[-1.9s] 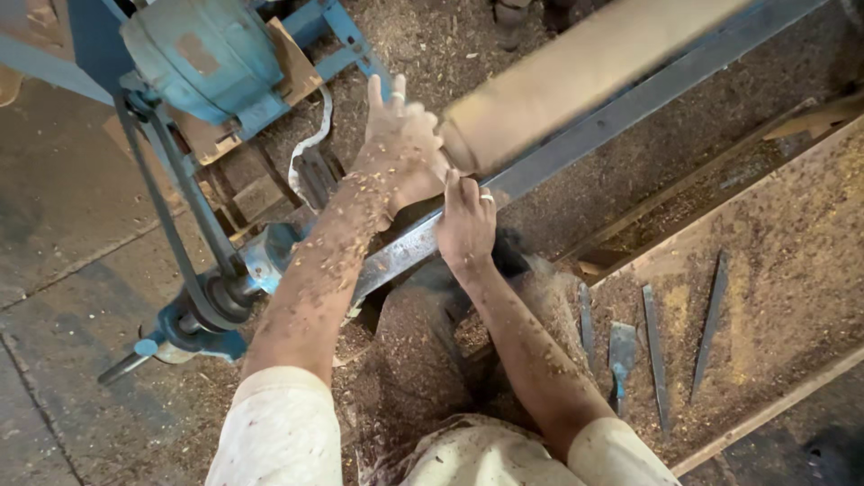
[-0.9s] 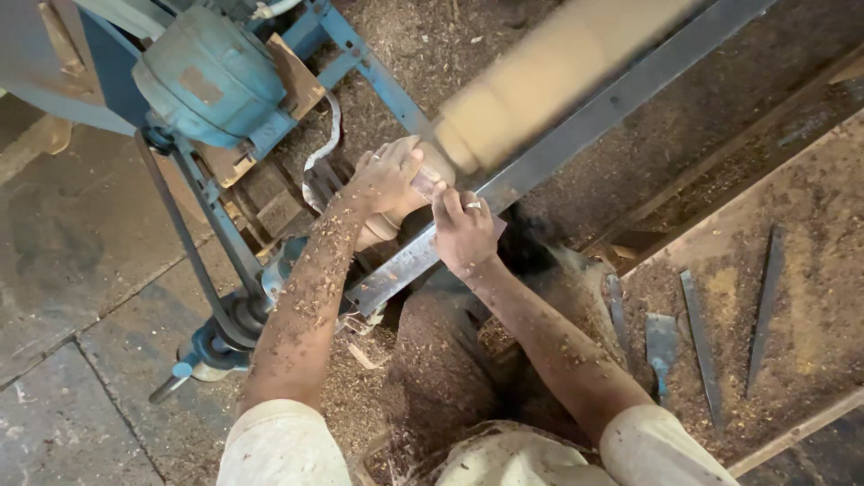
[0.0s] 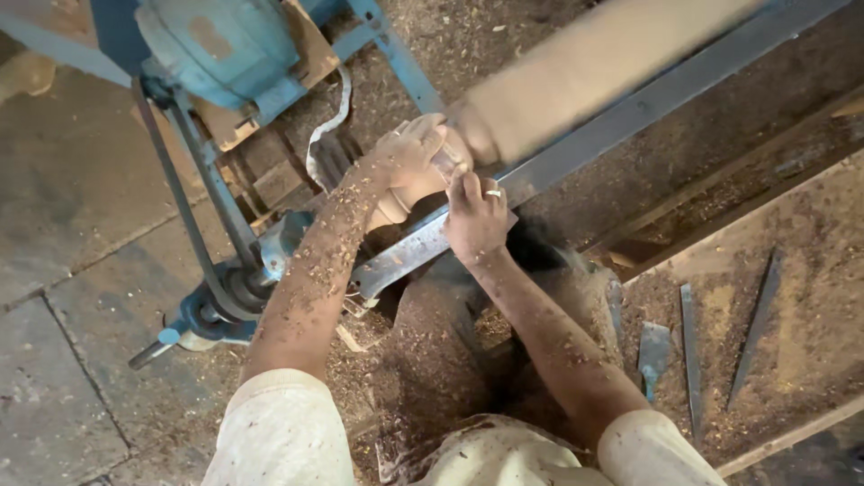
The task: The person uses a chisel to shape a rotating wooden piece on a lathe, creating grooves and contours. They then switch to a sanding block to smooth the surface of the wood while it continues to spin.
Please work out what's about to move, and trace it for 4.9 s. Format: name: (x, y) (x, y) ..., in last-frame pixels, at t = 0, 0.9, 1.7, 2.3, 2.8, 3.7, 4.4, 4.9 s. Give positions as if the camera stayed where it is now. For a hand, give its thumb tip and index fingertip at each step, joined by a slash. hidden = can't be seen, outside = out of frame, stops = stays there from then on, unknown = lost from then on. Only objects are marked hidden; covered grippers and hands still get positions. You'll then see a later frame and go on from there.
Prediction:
flat reddish sanding strip: (450, 162) (435, 172) (437, 182) (449, 187) (438, 204) (435, 197) (446, 201) (439, 195)
left hand: (436, 153)/(440, 130) (425, 155)/(431, 133) (421, 163)/(410, 136) (440, 190)/(422, 161) (415, 148)/(408, 146) (412, 172)/(403, 154) (416, 166)/(419, 157) (411, 166)/(406, 149)
right hand: (452, 199)/(460, 165) (451, 205)/(452, 172) (449, 215)/(447, 186) (445, 196)/(461, 202) (421, 194)/(428, 188) (422, 187)/(432, 188) (446, 203)/(458, 204) (420, 180)/(441, 196)

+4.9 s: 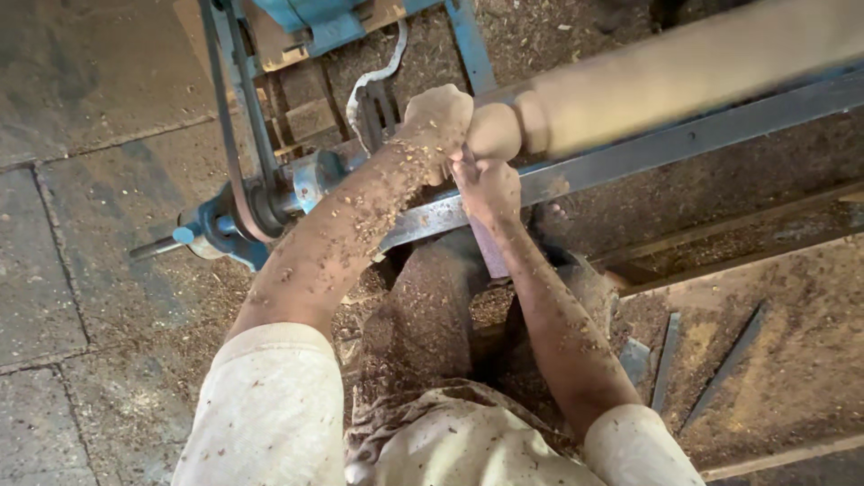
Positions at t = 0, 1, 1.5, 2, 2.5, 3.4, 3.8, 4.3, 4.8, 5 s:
flat reddish sanding strip: (471, 182) (467, 177) (466, 178) (469, 176) (474, 171) (480, 165) stops
left hand: (452, 146)/(452, 129) (440, 157)/(445, 123) (449, 148)/(445, 125) (453, 136)/(452, 113) (458, 130)/(462, 103) (466, 125)/(473, 95) (483, 115)/(486, 93) (477, 110)/(476, 92) (466, 122)/(459, 102) (474, 116)/(473, 93)
right hand: (458, 162)/(471, 184) (454, 160)/(465, 172) (452, 162)/(464, 171) (459, 150)/(472, 171) (466, 143)/(477, 163) (472, 137)/(480, 154) (478, 136)/(483, 139) (476, 136)/(480, 150) (467, 134)/(477, 150) (474, 134)/(481, 150)

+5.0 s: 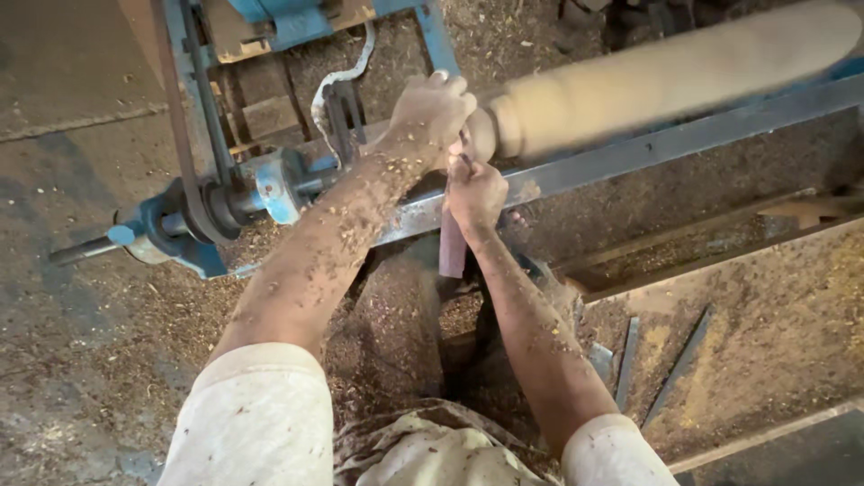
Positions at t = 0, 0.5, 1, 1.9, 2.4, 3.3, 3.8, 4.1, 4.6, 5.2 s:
flat reddish sanding strip: (458, 182) (471, 190) (462, 183) (472, 193) (462, 179) (486, 156) (440, 157) (440, 157) (438, 149) (426, 191)
left hand: (456, 139)/(457, 116) (490, 111)/(491, 105) (464, 138)/(462, 116) (497, 128)/(500, 116) (446, 140)/(445, 121) (473, 108)/(474, 89) (440, 138)/(432, 130) (436, 125)/(428, 127) (432, 132)/(415, 116) (434, 183)/(442, 147)
right hand: (455, 156)/(460, 172) (475, 153)/(476, 171) (462, 157)/(462, 170) (481, 155)/(476, 176) (454, 163)/(463, 175) (484, 181)/(492, 187) (439, 167)/(454, 181) (437, 171)/(451, 183) (443, 172)/(453, 172) (423, 219)/(435, 184)

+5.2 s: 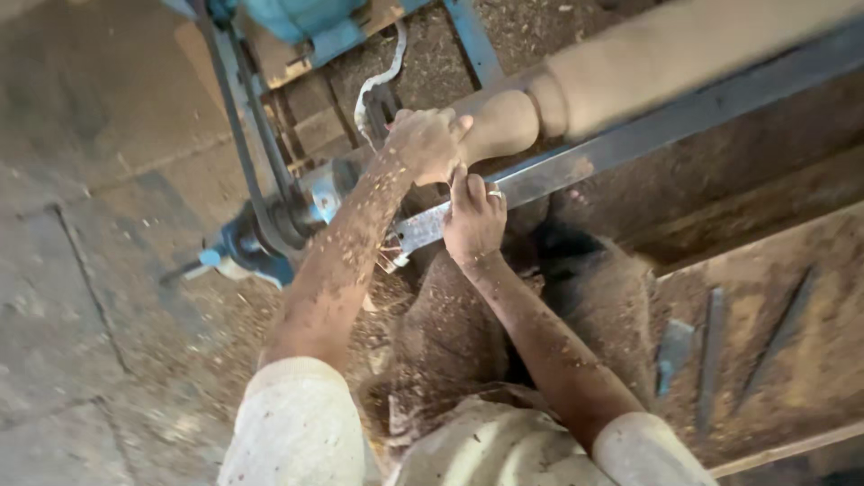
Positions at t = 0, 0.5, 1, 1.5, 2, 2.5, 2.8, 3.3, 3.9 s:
flat reddish sanding strip: (452, 173) (460, 165) (440, 190) (447, 149) (452, 142) (452, 144) (454, 143) (457, 144) (462, 145)
left hand: (459, 163)/(463, 126) (456, 157)/(459, 128) (441, 172)/(438, 134) (439, 132)/(434, 130) (446, 111)/(442, 111) (453, 95)/(446, 101) (455, 95)/(448, 102) (465, 86)/(458, 91) (469, 84)/(463, 89)
right hand: (453, 201)/(460, 164) (457, 208)/(465, 174) (454, 211)/(455, 196) (448, 171)/(461, 179) (450, 163)/(466, 177) (450, 162)/(468, 174) (450, 163)/(471, 177) (453, 165)/(472, 180) (459, 159)/(468, 172)

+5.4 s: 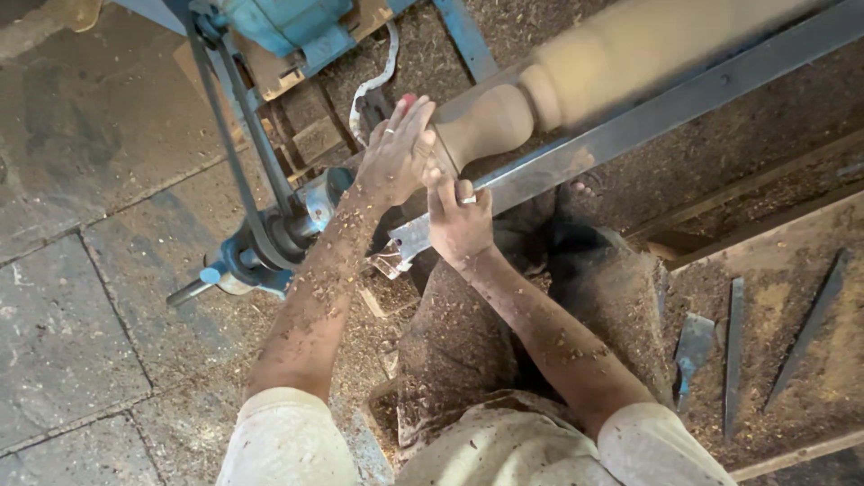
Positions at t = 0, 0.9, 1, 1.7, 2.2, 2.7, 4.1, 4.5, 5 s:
flat reddish sanding strip: (435, 165) (427, 165) (427, 143) (448, 120) (408, 154) (414, 149) stops
left hand: (431, 151)/(426, 112) (437, 132)/(430, 121) (439, 125)/(427, 121) (445, 88)/(436, 94) (406, 156)/(425, 144) (405, 156)/(417, 131) (421, 140)/(415, 123) stops
right hand: (435, 208)/(435, 172) (445, 178)/(436, 157) (445, 159)/(441, 144) (455, 143)/(465, 143) (438, 192)/(433, 157) (435, 195)/(433, 154) (428, 158)/(437, 157) stops

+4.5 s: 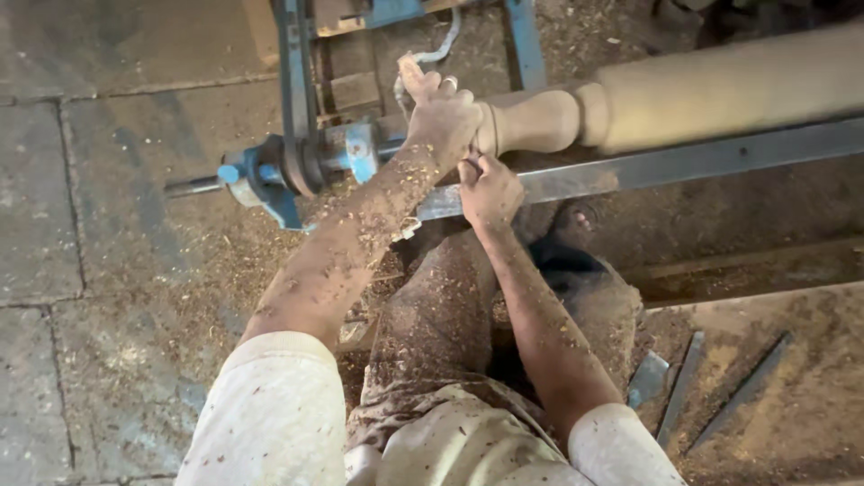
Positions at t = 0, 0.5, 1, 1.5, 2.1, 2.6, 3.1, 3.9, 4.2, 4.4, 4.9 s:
flat reddish sanding strip: (459, 146) (454, 149) (471, 140) (474, 142) (457, 149) (473, 140) (469, 138) (469, 140) (506, 122) (513, 87) (471, 100)
left hand: (458, 136)/(457, 125) (456, 139)/(455, 128) (470, 145)/(471, 122) (469, 141)/(473, 119) (458, 137)/(458, 125) (474, 138)/(477, 118) (477, 124)/(477, 112) (481, 120)/(477, 115) (513, 102)/(515, 96) (513, 96)/(516, 95) (464, 136)/(484, 115)
right hand: (460, 160)/(468, 161) (458, 162)/(466, 162) (469, 158)/(477, 166) (467, 158)/(475, 163) (461, 161)/(467, 160) (467, 156)/(472, 160) (465, 156)/(470, 159) (466, 157)/(471, 158) (501, 145)/(510, 142) (516, 163)/(526, 133) (480, 180)/(489, 144)

